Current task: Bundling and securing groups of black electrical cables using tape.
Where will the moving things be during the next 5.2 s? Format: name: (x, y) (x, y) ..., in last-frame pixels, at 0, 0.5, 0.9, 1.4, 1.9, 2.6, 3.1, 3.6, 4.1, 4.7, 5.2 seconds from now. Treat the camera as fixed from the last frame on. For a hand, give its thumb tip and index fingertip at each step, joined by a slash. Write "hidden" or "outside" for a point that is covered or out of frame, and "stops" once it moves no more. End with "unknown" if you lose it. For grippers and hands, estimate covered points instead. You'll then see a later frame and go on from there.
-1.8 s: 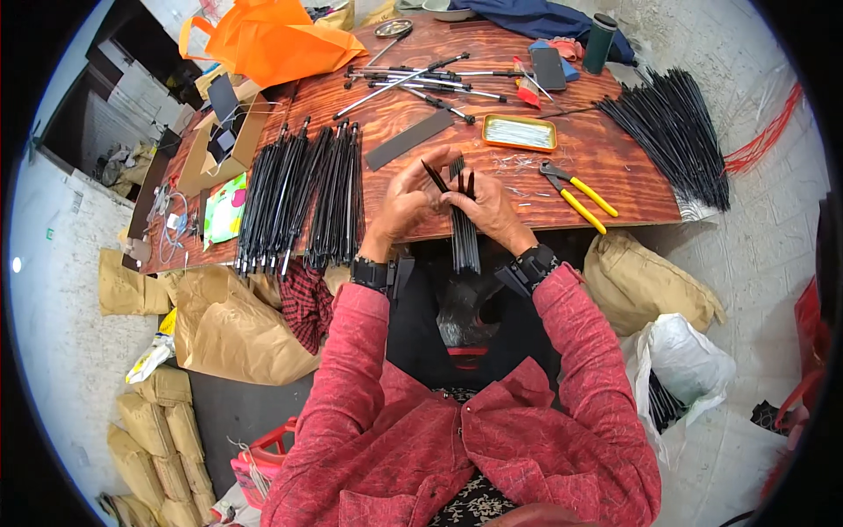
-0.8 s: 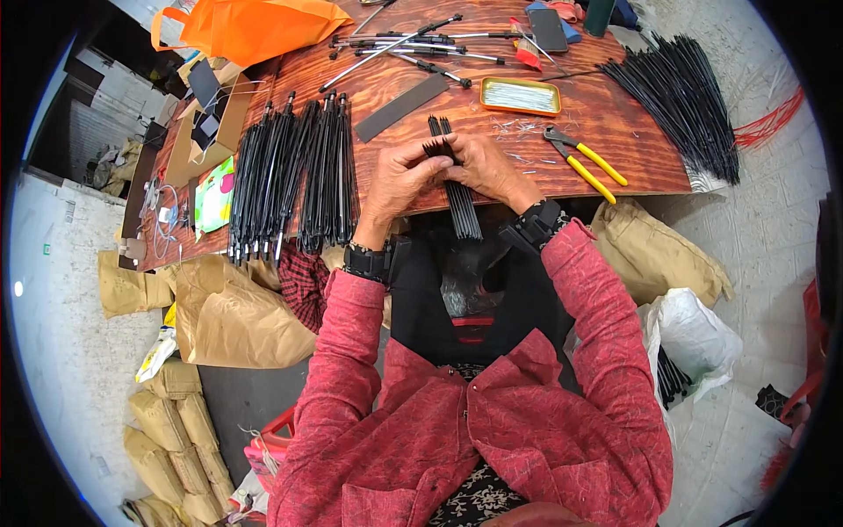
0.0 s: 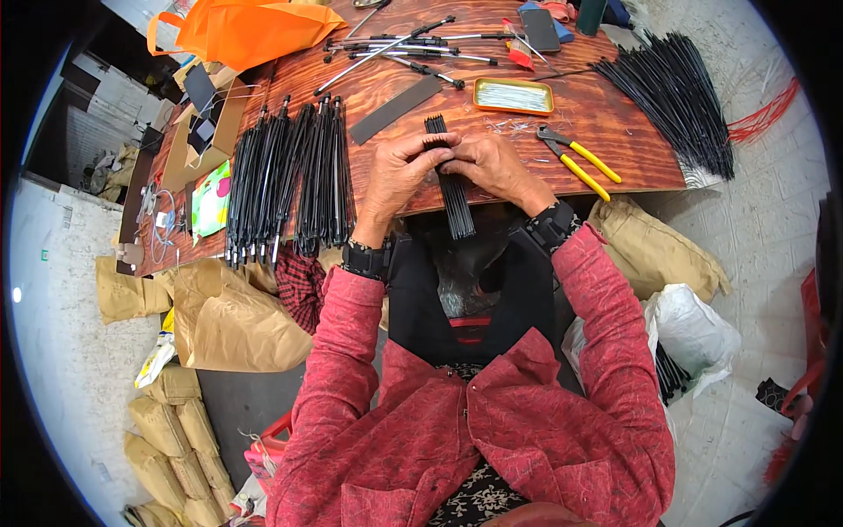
left hand: (442, 153)/(449, 139) (442, 147)/(445, 134) (443, 148)/(448, 134) (447, 142)/(452, 129) (445, 144)/(452, 132) (454, 149)/(463, 139) (458, 151)/(466, 140) (460, 146)/(468, 137) (461, 150)/(469, 139) (459, 153)/(460, 148) (472, 155)/(473, 149)
right hand: (449, 170)/(452, 160) (497, 94)/(502, 91) (503, 92)/(508, 94) (491, 98)/(485, 93) (487, 125)/(459, 120) (488, 130)/(463, 121) (484, 129)/(468, 123) (483, 130)/(467, 123) (484, 133)/(467, 124) (476, 134)/(458, 127) (464, 134)/(453, 123)

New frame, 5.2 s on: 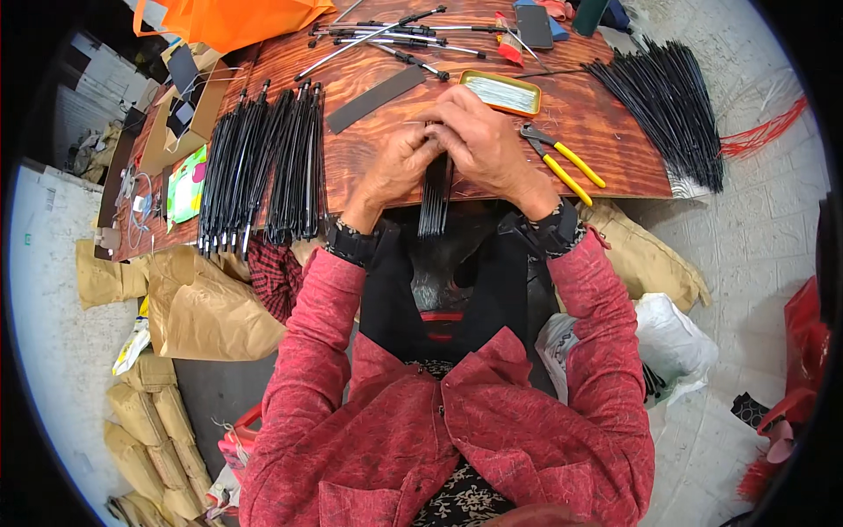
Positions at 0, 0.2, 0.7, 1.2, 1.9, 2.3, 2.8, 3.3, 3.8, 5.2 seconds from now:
bundle of black umbrella ribs: (436, 178) (438, 182) (436, 180) (425, 180) (427, 185) (426, 185) (431, 187) (430, 181) (432, 184) (433, 218)
thin silver wire: hidden hidden hidden (405, 141) (408, 139) (405, 134) (426, 140) (448, 160) (454, 177) (436, 294)
left hand: (450, 149)/(452, 143) (453, 155)/(456, 142) (444, 166)/(452, 159) (428, 168)/(439, 166) (429, 172)/(438, 166) (426, 171)/(435, 166) (427, 178)/(434, 174) (440, 180)/(439, 166) (440, 186)/(444, 172) (427, 245)/(448, 237)
right hand: (442, 128)/(431, 116) (431, 127)/(423, 116) (456, 130)/(451, 120) (479, 228)/(482, 222) (429, 266)/(420, 261) (432, 268)/(420, 263) (494, 196)/(490, 190) (494, 94)/(496, 91) (448, 138)/(425, 124) (503, 84)/(507, 82)

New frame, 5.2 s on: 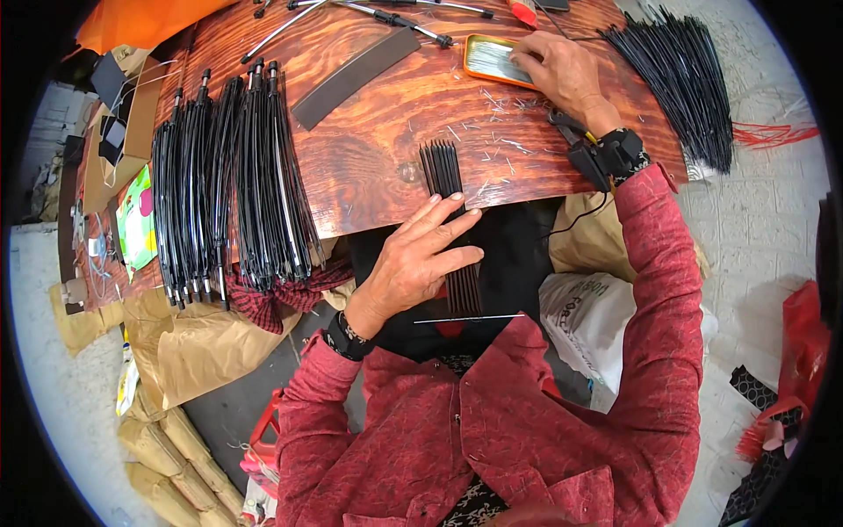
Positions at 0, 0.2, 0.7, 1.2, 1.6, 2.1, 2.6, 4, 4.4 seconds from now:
thin silver wire: (468, 319) (463, 312) (460, 310) (456, 313) (454, 314) (451, 316) (448, 318) (442, 320) (442, 311)
right hand: (521, 54)/(524, 50) (523, 54)/(521, 48) (494, 145)/(472, 133) (497, 153)/(471, 138) (498, 151)/(473, 135) (493, 155)/(471, 139) (486, 153)/(472, 142) stops

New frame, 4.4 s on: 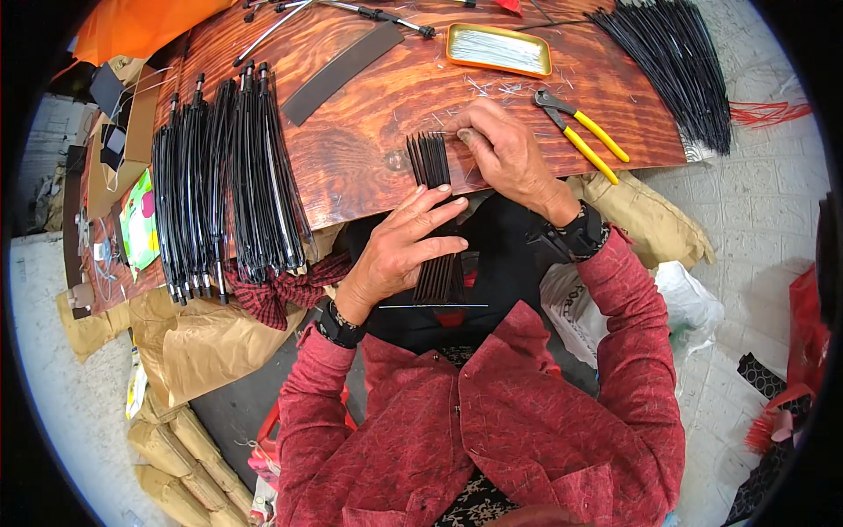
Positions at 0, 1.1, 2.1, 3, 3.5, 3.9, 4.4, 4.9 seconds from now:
thin silver wire: (433, 299) (431, 275) (429, 275) (431, 275) (432, 273) (431, 273) (427, 267) (433, 262)
right hand: (469, 134)/(459, 128) (465, 132)/(453, 125) (471, 134)/(452, 124) (469, 137)/(435, 126) stops

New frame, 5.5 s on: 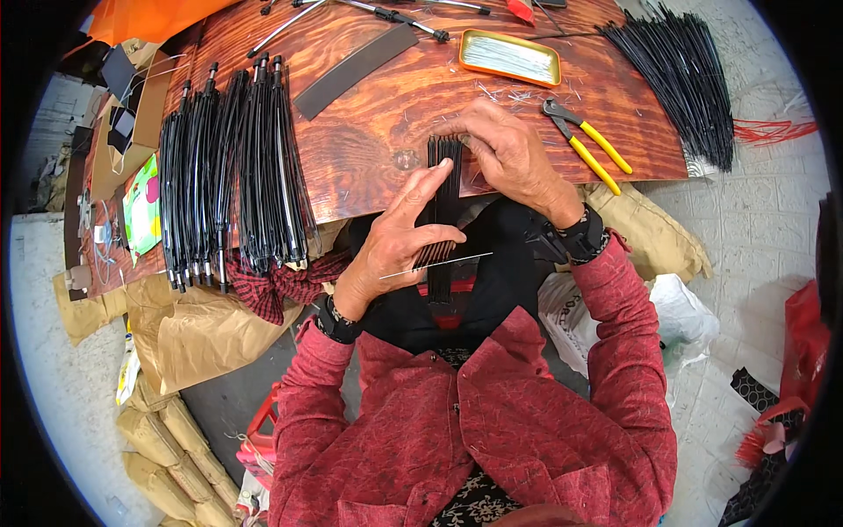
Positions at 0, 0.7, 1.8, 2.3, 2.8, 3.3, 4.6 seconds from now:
bundle of black umbrella ribs: (443, 213) (442, 213) (444, 221) (436, 208) (443, 199) (484, 130) (485, 227)
thin silver wire: (436, 265) (433, 264) (430, 215) (388, 120) hidden hidden (518, 313)
left hand: (432, 252)/(456, 235) (432, 261)/(456, 237) (448, 235)/(454, 230) (435, 180)/(429, 175) (436, 165)/(429, 151) (481, 211)/(496, 161) (467, 209)/(480, 182)
right hand: (474, 137)/(448, 129) (466, 142)/(444, 132) (466, 131)/(468, 117) (439, 180)/(433, 161) (429, 164)/(431, 153) (492, 91)/(467, 77) (455, 199)/(441, 203)

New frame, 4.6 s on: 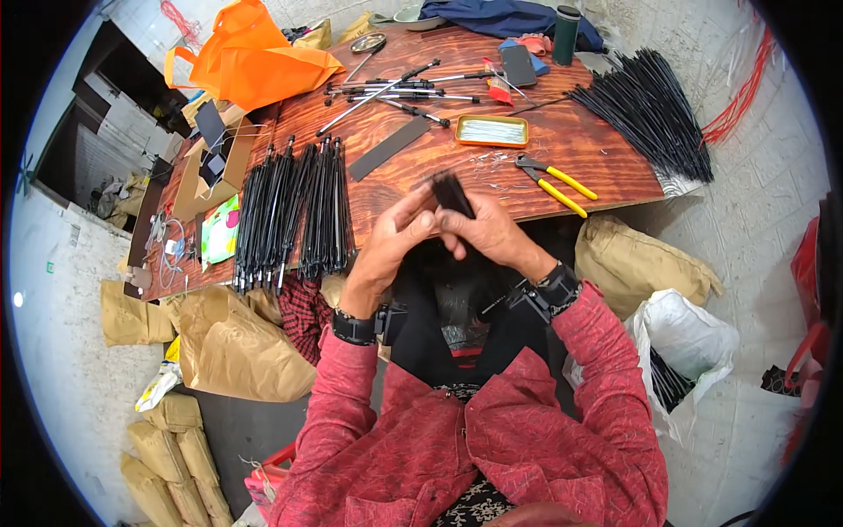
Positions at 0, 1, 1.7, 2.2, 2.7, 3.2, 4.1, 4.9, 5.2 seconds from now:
bundle of black umbrella ribs: (464, 235) (498, 193) (524, 205) (568, 200) (463, 313) (437, 312) (409, 306) (406, 313) (404, 311)
thin silver wire: (497, 303) hidden hidden (547, 295) (492, 346) (444, 384) (430, 374) stops
thin silver wire: hidden hidden hidden hidden hidden (418, 241) (393, 250) (389, 256) (386, 252)
silver umbrella shaft with black fittings: (377, 94) (377, 94) (370, 63) (502, 154) (447, 328) (400, 317) (379, 315) (386, 323) (384, 321)
left hand: (442, 212)/(456, 202) (493, 164)/(499, 161) (350, 74)/(350, 66) (437, 227)/(433, 213) (438, 295)/(430, 259) (376, 279)/(380, 251) (353, 269)/(348, 239) (362, 276)/(354, 242) (359, 277)/(353, 249)
right hand: (438, 210)/(436, 222) (493, 166)/(489, 183) (514, 183)/(503, 200) (572, 171)/(543, 184) (463, 293)/(448, 298) (429, 284)/(416, 290) (404, 293)/(396, 300) (399, 296)/(391, 305) (394, 295)/(387, 303)

